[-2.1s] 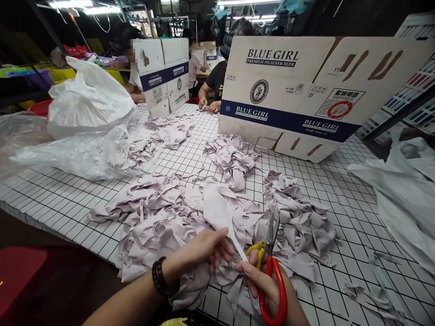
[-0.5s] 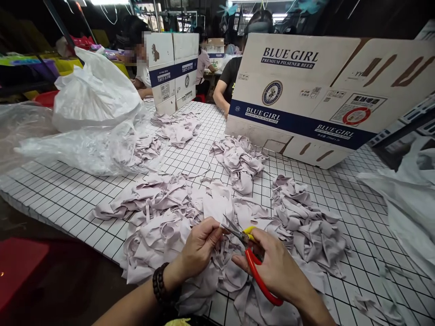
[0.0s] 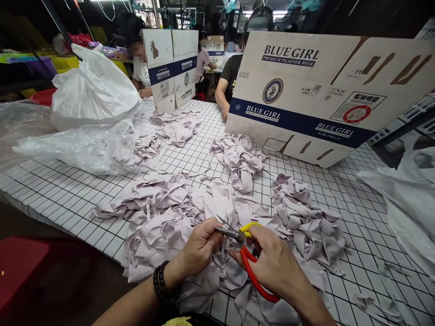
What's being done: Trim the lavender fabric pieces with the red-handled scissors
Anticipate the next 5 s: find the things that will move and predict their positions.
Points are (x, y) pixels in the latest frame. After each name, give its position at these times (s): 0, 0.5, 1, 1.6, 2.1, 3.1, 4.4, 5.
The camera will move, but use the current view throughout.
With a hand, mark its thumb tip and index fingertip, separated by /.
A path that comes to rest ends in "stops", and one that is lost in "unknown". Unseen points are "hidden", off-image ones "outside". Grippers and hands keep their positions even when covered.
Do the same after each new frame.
red and yellow handled scissors: (248, 248) (249, 250) (247, 250) (257, 237) (247, 243) (244, 247) (245, 218) (268, 228)
lavender fabric piece with straps: (220, 205) (219, 206) (219, 205) (218, 205) (217, 205) (216, 205) (224, 216) (235, 221)
left hand: (224, 229)/(224, 243) (225, 230)/(223, 243) (225, 230)/(223, 242) (222, 228)/(226, 239) (218, 228)/(222, 238) (221, 231)/(223, 240) (239, 260)/(242, 266) (221, 184)/(219, 182)
right hand: (238, 248)/(249, 248) (239, 249)/(252, 253) (239, 249)/(256, 256) (240, 236)/(258, 244) (230, 252)/(249, 248) (234, 249)/(253, 252) (228, 219)/(239, 219) (249, 229)/(259, 229)

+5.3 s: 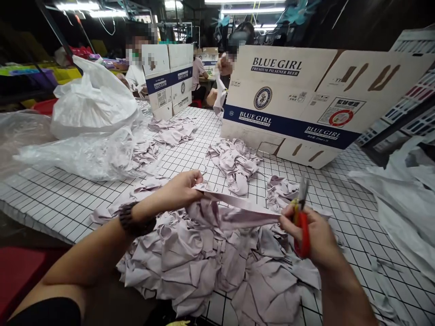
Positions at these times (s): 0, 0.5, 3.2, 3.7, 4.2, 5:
red and yellow handled scissors: (301, 220) (260, 212) hidden (249, 242) (244, 243) (245, 247)
lavender fabric piece with straps: (231, 214) (225, 208) (204, 201) (225, 211) stops
left hand: (209, 193)/(203, 189) (200, 187)/(197, 185) (215, 211)/(221, 219) (223, 218)/(220, 226) (220, 223)/(220, 231) (222, 224)/(221, 235)
right hand: (274, 216)/(284, 215) (246, 216)/(252, 212) unknown

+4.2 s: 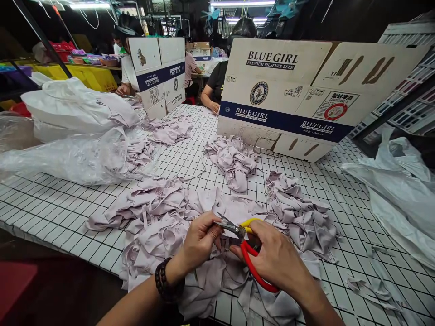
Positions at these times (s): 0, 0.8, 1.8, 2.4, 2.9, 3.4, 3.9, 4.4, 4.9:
red and yellow handled scissors: (249, 243) (250, 246) (263, 236) (283, 213) (262, 226) (250, 225) (240, 227) (345, 211) (328, 205)
lavender fabric piece with straps: (231, 210) (232, 211) (233, 216) (222, 243) (177, 129) (177, 129) (177, 129) hidden hidden
lavender fabric piece with straps: hidden hidden hidden hidden hidden (206, 222) (223, 246) (256, 213) (245, 209)
left hand: (224, 224)/(224, 232) (226, 226)/(225, 236) (224, 223)/(225, 234) (237, 245)/(232, 254) (200, 154)/(198, 159) (199, 215)/(200, 213) (224, 232)/(225, 233) (213, 213)/(220, 207) (211, 199)/(213, 204)
right hand: (239, 244)/(248, 242) (239, 245)/(254, 249) (240, 241)/(255, 242) (254, 215)/(265, 226) (239, 222)/(249, 225) (231, 227)/(239, 227) (225, 233)/(234, 227) (312, 202)/(325, 205) (297, 195)/(311, 197)

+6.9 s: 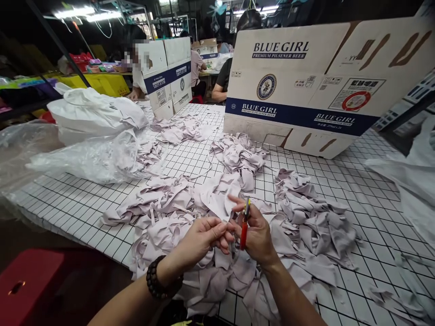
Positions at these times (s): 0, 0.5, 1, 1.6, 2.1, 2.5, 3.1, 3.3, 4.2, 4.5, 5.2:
red and yellow handled scissors: (245, 223) (245, 222) (253, 244) (250, 242) (249, 243) (249, 242) (256, 242) (268, 223) (252, 227) (248, 239) (240, 222)
lavender fabric piece with straps: (221, 197) (229, 196) (229, 199) (228, 197) (226, 197) (225, 196) (225, 197) (224, 201) (211, 205) (216, 206) (211, 203)
left hand: (231, 225)/(234, 231) (232, 218)/(232, 230) (230, 216)/(227, 228) (225, 218)/(226, 228) (225, 217)/(223, 230) (227, 217)/(225, 229) (226, 215)/(225, 228) (215, 208)/(215, 219) (225, 226)/(229, 245) (233, 231)/(232, 237) (222, 223)/(227, 229)
right hand: (226, 225)/(233, 213) (225, 220)/(233, 221) (237, 247)/(257, 246) (240, 239)/(254, 242) (240, 239)/(257, 247) (239, 237)/(260, 247) (240, 236)/(263, 246) (248, 222)/(257, 223) (229, 229)/(240, 228) (228, 240)/(238, 238) (221, 219)/(224, 216)

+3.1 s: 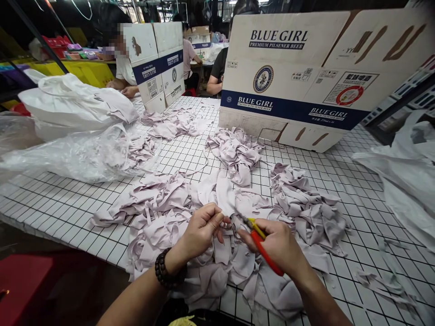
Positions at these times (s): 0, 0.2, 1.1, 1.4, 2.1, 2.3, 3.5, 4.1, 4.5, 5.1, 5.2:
red and yellow handled scissors: (257, 237) (268, 218) (254, 224) (249, 235) (241, 218) (237, 216) (252, 242) (250, 242) (250, 243) (261, 229) (241, 223)
lavender fabric piece with straps: (226, 194) (225, 197) (212, 202) (216, 202) (211, 199) (207, 197) stops
left hand: (228, 213)/(226, 225) (216, 206)/(215, 216) (227, 224)/(230, 241) (234, 228)/(233, 234) (224, 221)/(228, 226) (223, 217)/(229, 225) (227, 220)/(224, 233) (227, 220)/(226, 233) (227, 221)/(228, 232) (226, 220)/(230, 230) (225, 217)/(231, 220)
right hand: (241, 232)/(264, 241) (248, 218)/(257, 218) (231, 226)/(242, 224) (230, 237)/(239, 234) (221, 216)/(224, 212) (219, 220)/(222, 216) (240, 238)/(255, 243) (240, 239)/(258, 248) (243, 238)/(263, 249) (237, 233)/(250, 235) (226, 229)/(237, 221)

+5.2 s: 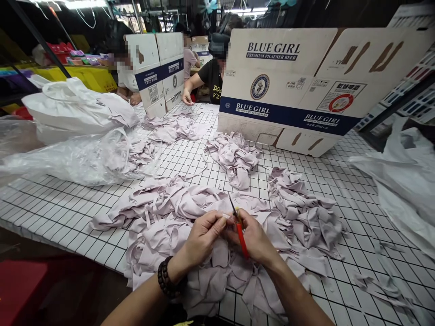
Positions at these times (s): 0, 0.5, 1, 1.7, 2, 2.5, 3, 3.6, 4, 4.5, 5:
red and yellow handled scissors: (239, 226) (284, 214) (257, 222) (297, 242) (284, 277) (273, 236) (232, 224) (255, 242) (254, 245) stops
lavender fabric piece with straps: (207, 201) (196, 201) (186, 125) (186, 125) hidden hidden hidden hidden hidden hidden hidden
lavender fabric piece with straps: hidden hidden hidden (247, 234) (247, 242) (242, 251) (229, 249) (232, 249) (230, 251) stops
left hand: (224, 219)/(230, 223) (210, 165)/(210, 179) unknown
right hand: (225, 232)/(236, 224) (258, 208)/(262, 214) (239, 221)/(246, 222) (264, 239)/(273, 240) (260, 269)/(267, 273) (252, 232)/(260, 229) (225, 223)/(232, 225) (238, 244)/(250, 241) (242, 250)/(254, 247) (240, 250)/(252, 248) (238, 253)/(258, 251)

